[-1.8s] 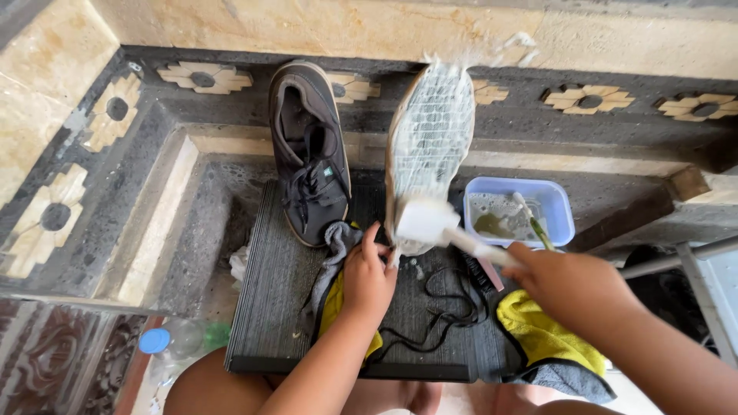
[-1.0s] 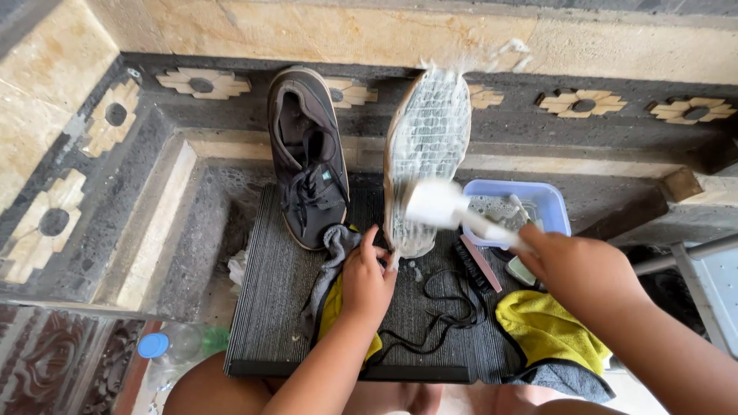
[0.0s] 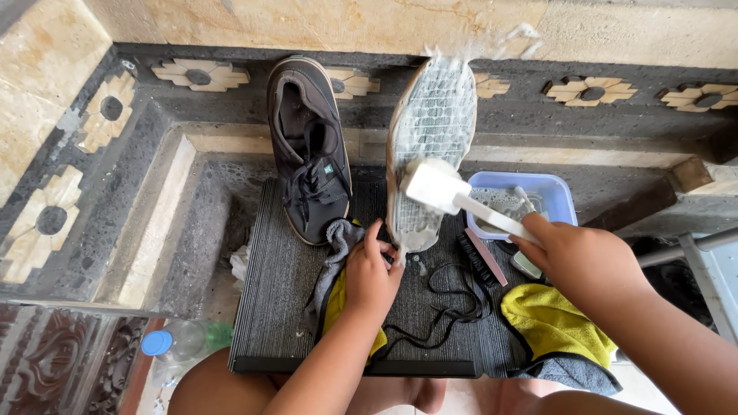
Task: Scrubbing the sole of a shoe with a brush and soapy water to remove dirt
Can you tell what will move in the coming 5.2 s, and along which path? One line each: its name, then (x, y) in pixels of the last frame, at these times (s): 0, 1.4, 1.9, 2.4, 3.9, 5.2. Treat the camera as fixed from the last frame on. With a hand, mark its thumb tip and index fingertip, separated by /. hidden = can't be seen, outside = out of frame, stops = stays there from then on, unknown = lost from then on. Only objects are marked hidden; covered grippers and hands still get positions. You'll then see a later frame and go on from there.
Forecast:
white long-handled scrub brush: (462, 201) (461, 236) (465, 206) (439, 236) (463, 231) (457, 230)
right hand: (521, 243)/(542, 238) (521, 268)/(532, 262) (518, 253)/(538, 245) (494, 268)/(508, 263) (524, 265)/(537, 265) (519, 264)/(537, 258)

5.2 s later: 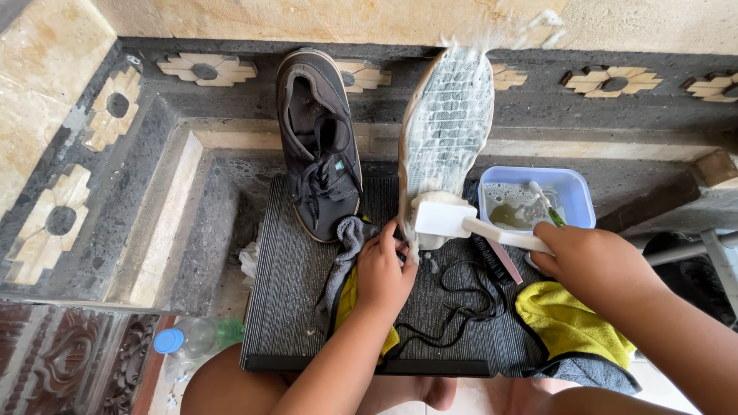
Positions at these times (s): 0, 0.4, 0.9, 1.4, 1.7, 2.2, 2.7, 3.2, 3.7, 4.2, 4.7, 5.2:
white long-handled scrub brush: (472, 225) (469, 216) (475, 207) (474, 204) (469, 229) (489, 223) (507, 207) (495, 240) (475, 249) (472, 220) (476, 196) (462, 222)
right hand: (537, 260)/(556, 254) (533, 255)/(537, 240) (536, 249)/(548, 242) (537, 249)/(546, 238) (540, 259)/(545, 250) (562, 259)/(566, 252) (570, 250)/(586, 250) (563, 267)/(579, 276) (542, 272)/(554, 273) (541, 251)/(537, 244) (539, 237)/(544, 224) (533, 251)/(539, 238)

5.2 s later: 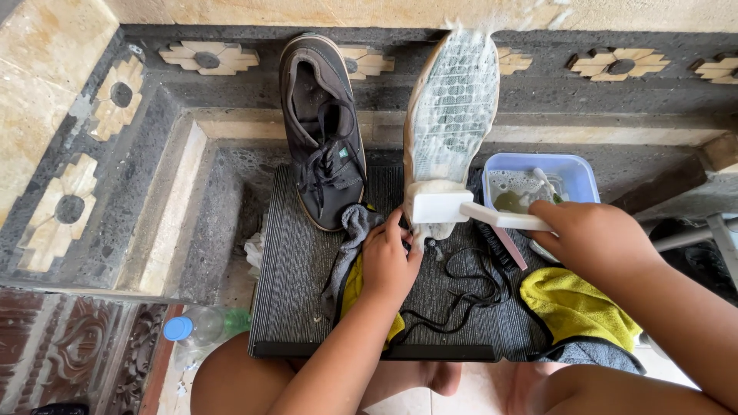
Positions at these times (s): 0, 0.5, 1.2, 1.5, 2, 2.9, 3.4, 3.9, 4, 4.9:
white long-handled scrub brush: (468, 209) (488, 198) (491, 206) (491, 204) (483, 201) (486, 211) (489, 207) (494, 206) (498, 208) (486, 229)
left hand: (418, 238)/(403, 210) (443, 253)/(401, 210) (453, 230)/(395, 200) (417, 223)/(376, 187) (428, 219)/(367, 170) (427, 215)/(368, 174) (423, 211)/(361, 167) (432, 219)/(370, 180) (426, 219)/(371, 180) (422, 227)/(377, 189)
right hand: (540, 236)/(545, 224) (558, 233)/(568, 224) (559, 241)/(570, 226) (560, 240)/(571, 227) (549, 236)/(559, 228) (532, 235)/(571, 245) (540, 233)/(577, 245) (542, 235)/(578, 241) (548, 237)/(585, 244) (531, 252)/(561, 261)

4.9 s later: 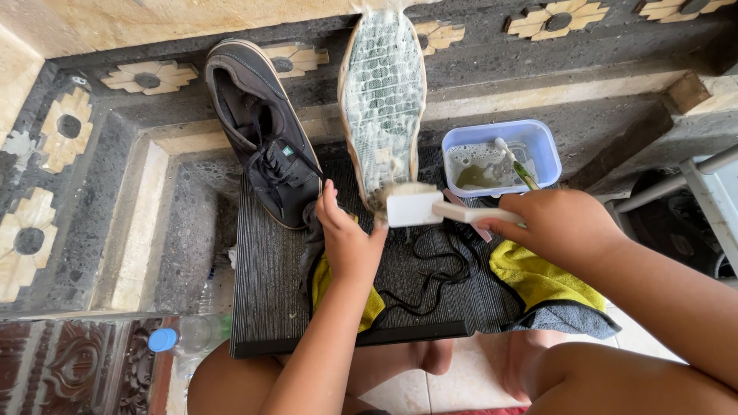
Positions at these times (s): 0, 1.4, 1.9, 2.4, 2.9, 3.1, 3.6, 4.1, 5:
white long-handled scrub brush: (441, 209) (443, 205) (458, 176) (464, 158) (436, 189) (448, 197) (440, 200) (433, 173) (445, 151)
left hand: (382, 215)/(328, 184) (368, 220)/(324, 197) (373, 220)/(339, 192) (371, 220)/(347, 192) (371, 219)/(347, 191) (372, 220)/(347, 192) (372, 221)/(347, 192) (372, 219)/(350, 191) (374, 220)/(357, 190)
right hand: (483, 225)/(518, 230) (487, 219)/(530, 212) (511, 198)/(550, 194) (519, 189)/(559, 189) (490, 214)/(514, 211) (502, 211)/(532, 207) (489, 211)/(521, 203) (490, 193)/(523, 182) (496, 176)/(517, 190)

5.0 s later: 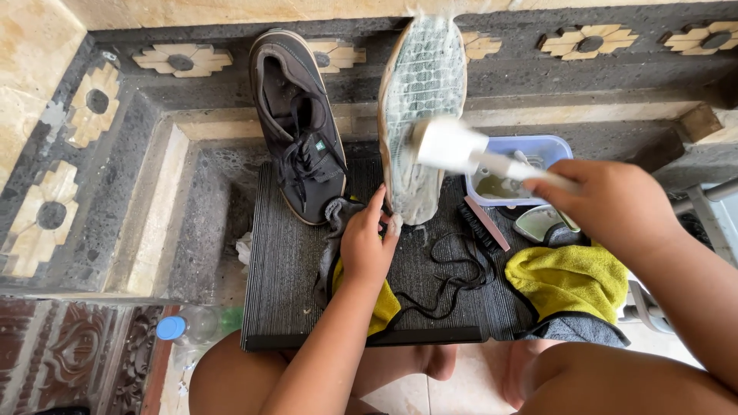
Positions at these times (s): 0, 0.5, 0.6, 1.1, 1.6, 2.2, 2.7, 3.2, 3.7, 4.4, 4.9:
white long-handled scrub brush: (480, 157) (487, 130) (476, 143) (467, 135) (464, 112) (454, 133) (449, 114) (463, 104) (490, 56) (485, 68) (454, 118)
right hand: (531, 184)/(547, 199) (532, 171)/(550, 178) (517, 189)/(525, 188) (513, 175)/(523, 171) (515, 153)/(534, 152) (505, 158)/(547, 161) (503, 131)/(529, 156) (517, 111)/(534, 154) (524, 117)/(544, 130) (512, 138)/(526, 117) (493, 177)/(495, 153)

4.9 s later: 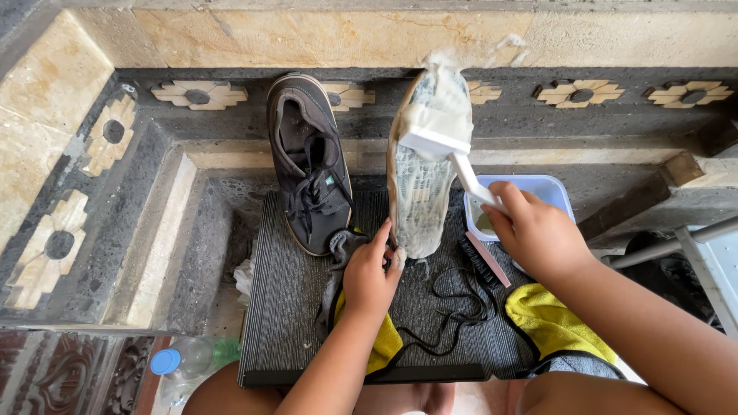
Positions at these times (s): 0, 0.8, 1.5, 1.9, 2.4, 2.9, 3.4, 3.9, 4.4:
white long-handled scrub brush: (458, 158) (451, 224) (453, 238) (451, 253) (460, 257) (460, 266) (452, 280) (458, 255) (459, 239)
left hand: (400, 252)/(388, 221) (400, 251)/(389, 220) (401, 252)/(391, 221) (391, 258)/(369, 221) (395, 251)/(376, 221) (393, 252)/(385, 222) (391, 256)/(385, 221) (388, 252)/(385, 222) (381, 252)/(385, 223)
right hand: (495, 215)/(497, 192) (498, 245)/(481, 230) (493, 272)/(485, 255) (488, 282)/(482, 265) (501, 277)/(499, 264) (505, 287)/(500, 271) (491, 288)/(488, 273) (492, 254)/(497, 240) (494, 234)/(492, 220)

